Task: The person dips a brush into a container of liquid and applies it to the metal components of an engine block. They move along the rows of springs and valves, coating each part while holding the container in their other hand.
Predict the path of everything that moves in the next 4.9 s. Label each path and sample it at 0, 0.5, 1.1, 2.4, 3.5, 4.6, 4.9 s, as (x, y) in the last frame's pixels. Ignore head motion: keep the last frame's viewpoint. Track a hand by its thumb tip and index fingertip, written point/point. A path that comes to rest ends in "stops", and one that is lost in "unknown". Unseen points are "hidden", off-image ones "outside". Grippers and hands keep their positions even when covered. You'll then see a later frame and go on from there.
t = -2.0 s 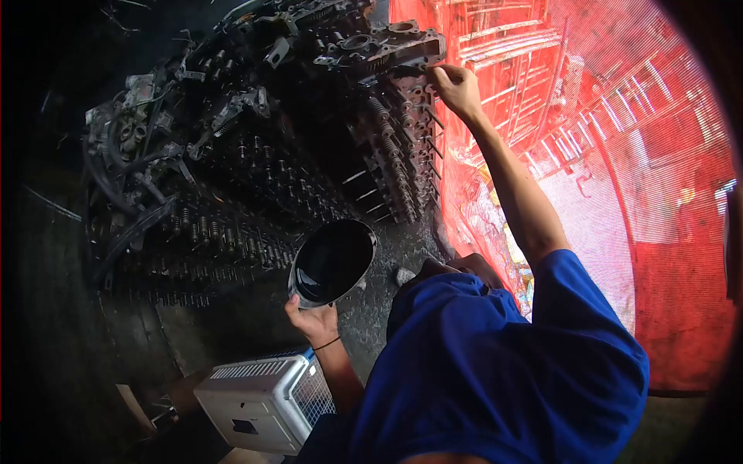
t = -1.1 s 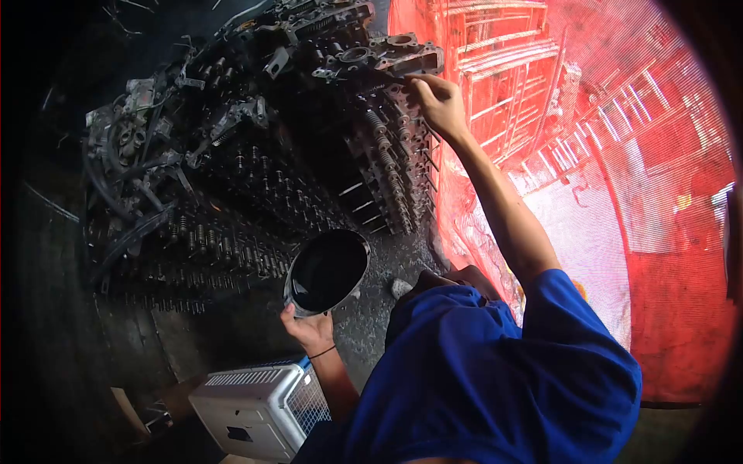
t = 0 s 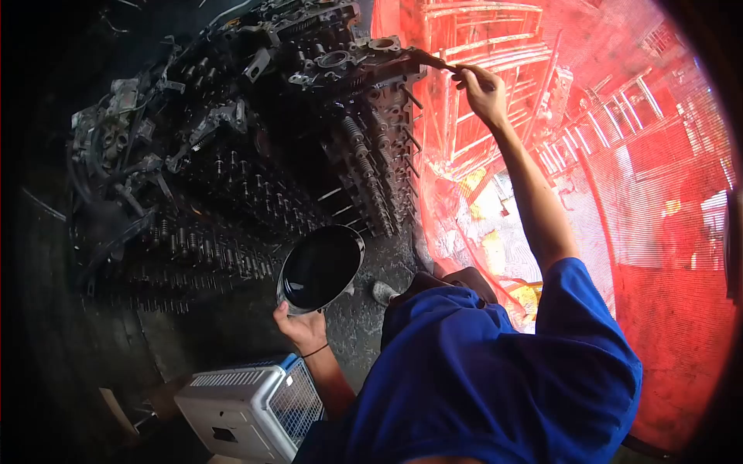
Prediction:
round container of dark liquid: (320, 269) (344, 277) (376, 273) (376, 265) (364, 244) (390, 213) (400, 215)
black-handled paintbrush: (446, 66) (451, 83) (438, 82) (416, 97) (460, 141) (429, 198) (433, 189)
left hand: (278, 300)/(284, 270) (305, 315)/(305, 286) (337, 315)/(333, 282) (333, 300)/(333, 267) (325, 273)/(333, 243) (344, 238)/(353, 216) (352, 239)/(353, 213)
right hand: (463, 66)/(454, 62) (467, 86)/(459, 82) (451, 84)/(443, 78) (420, 91)/(421, 92) (455, 154)/(443, 157) (431, 207)/(430, 201) (430, 180)/(426, 177)

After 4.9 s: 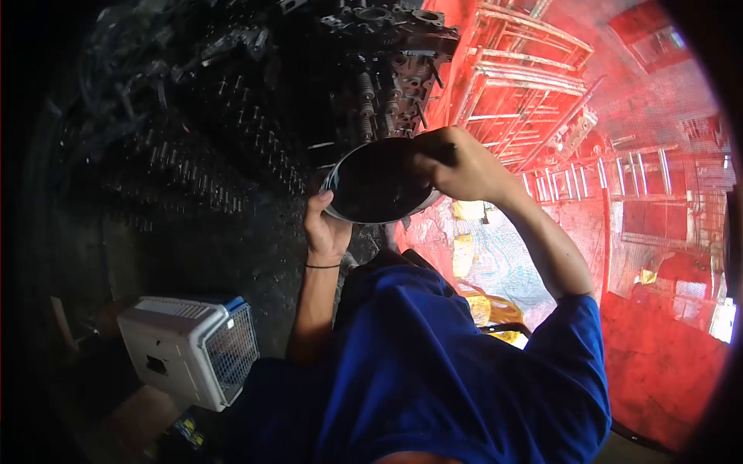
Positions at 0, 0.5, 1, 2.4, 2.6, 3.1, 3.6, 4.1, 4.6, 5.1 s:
round container of dark liquid: (378, 181) (374, 162) (326, 164) (263, 238) (254, 247) (238, 262) (225, 269) (218, 272) (223, 268) (209, 251)
black-handled paintbrush: (420, 166) (427, 109) (406, 46) (366, 90) (352, 100) (342, 111) (335, 117) hidden hidden hidden
left hand: (322, 189)/(332, 164) (321, 170)/(330, 152) (273, 183)/(293, 160) (217, 268)/(230, 242) (213, 280)/(223, 256) (198, 294)/(210, 272) (189, 299)/(199, 277) (201, 305)/(189, 290) (184, 295)/(195, 272) (170, 283)/(182, 258)
right hand: (420, 155)/(417, 152) (460, 79)/(441, 87) (412, 37)/(412, 42) (355, 89)/(365, 90) (343, 99)/(349, 98) (335, 126)/(341, 118) (329, 128)/(332, 120) (336, 108)/(342, 112) (344, 85)/(350, 88) (327, 89)/(322, 89)

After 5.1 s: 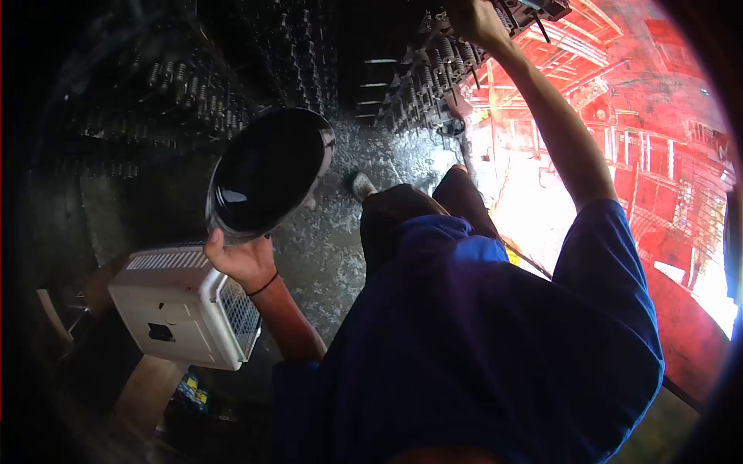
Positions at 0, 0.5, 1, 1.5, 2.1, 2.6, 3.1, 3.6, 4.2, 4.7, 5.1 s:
round container of dark liquid: (271, 173) (299, 186) (373, 172) (466, 148) (531, 100) (529, 64) (492, 96) (458, 154) (449, 164) (434, 175) (415, 177)
black-handled paintbrush: hidden (451, 17) (537, 20) (549, 41) (567, 108) (606, 30) (555, 36) (531, 35) (534, 57) (519, 56) (534, 84)
left hand: (211, 228)/(222, 188) (243, 242)/(249, 202) (337, 233)/(328, 188) (449, 194)/(423, 149) (513, 107)/(506, 84) (511, 65)/(500, 44) (477, 113)/(450, 88) (441, 193)/(424, 158) (438, 211)/(412, 176) (424, 225)/(391, 186) (397, 221)/(369, 185)
right hand: (453, 4)/(443, 1) (448, 27)/(451, 25) (545, 22)/(538, 18) (564, 41)/(554, 32) (570, 108)/(561, 95) (626, 35)/(620, 34) (553, 39)/(549, 36) (539, 38)/(528, 34) (539, 63)/(536, 56) (523, 57)/(514, 51) (539, 93)/(536, 83)

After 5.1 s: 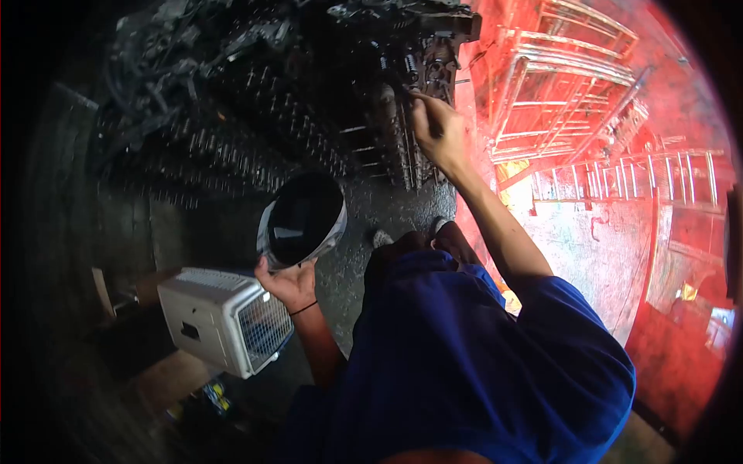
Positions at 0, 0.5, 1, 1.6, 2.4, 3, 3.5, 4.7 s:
round container of dark liquid: (303, 222) (291, 196) (286, 195) (263, 213) (263, 208) (265, 205) (266, 207) (348, 131)
black-handled paintbrush: (409, 94) (497, 44) (489, 43) (449, 16) (426, 59) (444, 59) (415, 74) (363, 128)
left hand: (260, 255)/(269, 229) (250, 225)/(260, 205) (242, 227)/(256, 203) (217, 250)/(235, 228) (216, 242)/(226, 223) (216, 237)/(238, 220) (216, 240)/(234, 223) (304, 138)/(310, 127)
right hand: (418, 101)/(417, 91) (509, 50)/(502, 45) (500, 49)/(493, 44) (462, 12)/(459, 14) (423, 70)/(426, 60) (444, 69)/(446, 61) (425, 82)/(424, 76) (357, 122)/(364, 124)

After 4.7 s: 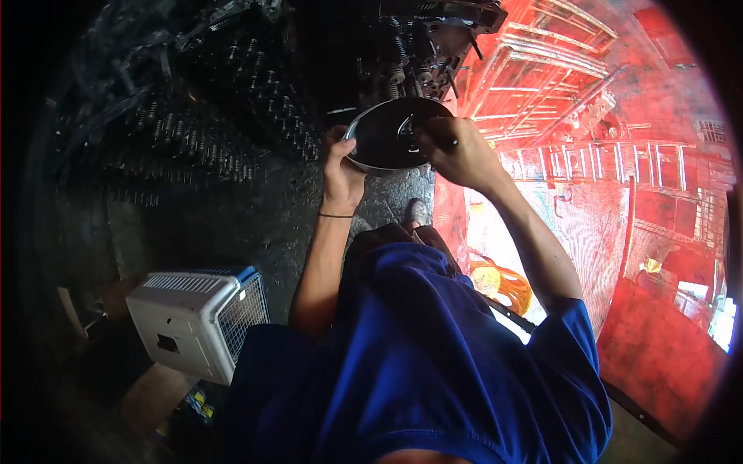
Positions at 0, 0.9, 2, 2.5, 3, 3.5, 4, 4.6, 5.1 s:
round container of dark liquid: (397, 135) (323, 141) (279, 203) (277, 210) (279, 210) (279, 212) (278, 214) (307, 145) (329, 100)
black-handled paintbrush: (423, 137) (548, 14) (545, 9) (480, 10) (468, 2) outside outside (361, 84) (413, 39)
left hand: (348, 137)/(349, 122) (274, 156)/(287, 136) (235, 231)/(246, 206) (233, 241)/(246, 215) (235, 241)/(247, 216) (237, 243)/(248, 219) (238, 245)/(246, 221) (258, 169)/(273, 145) (277, 114)/(298, 93)
right hand: (420, 130)/(419, 131) outside/(543, 1) outside outside/(476, 5) outside outside outside (360, 70)/(348, 74) (458, 19)/(437, 22)

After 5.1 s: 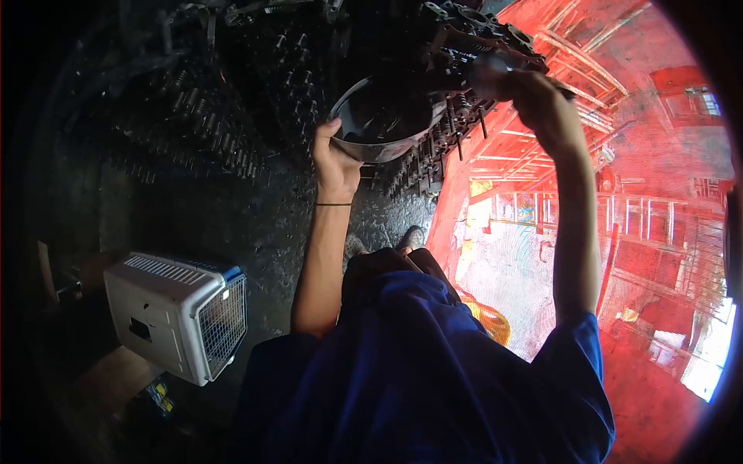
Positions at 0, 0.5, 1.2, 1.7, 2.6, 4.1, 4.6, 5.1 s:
round container of dark liquid: (385, 116) (349, 122) (307, 190) (270, 218) (275, 226) (373, 137) (335, 191) (307, 213)
black-handled paintbrush: (478, 80) (542, 58) (543, 53) (547, 83) (549, 99) (567, 84) (551, 95) (531, 94)
left hand: (334, 116)/(353, 101) (296, 128)/(309, 109) (255, 214)/(271, 190) (216, 249)/(226, 215) (222, 259)/(236, 228) (321, 143)/(333, 125) (282, 208)/(299, 188) (257, 238)/(270, 214)
right hand: (522, 74)/(502, 71) (577, 61)/(560, 56) (578, 52)/(561, 47) (576, 90)/(564, 84) (580, 108)/(566, 99) (597, 92)/(584, 85) (574, 97)/(564, 103) (563, 101)/(550, 92)

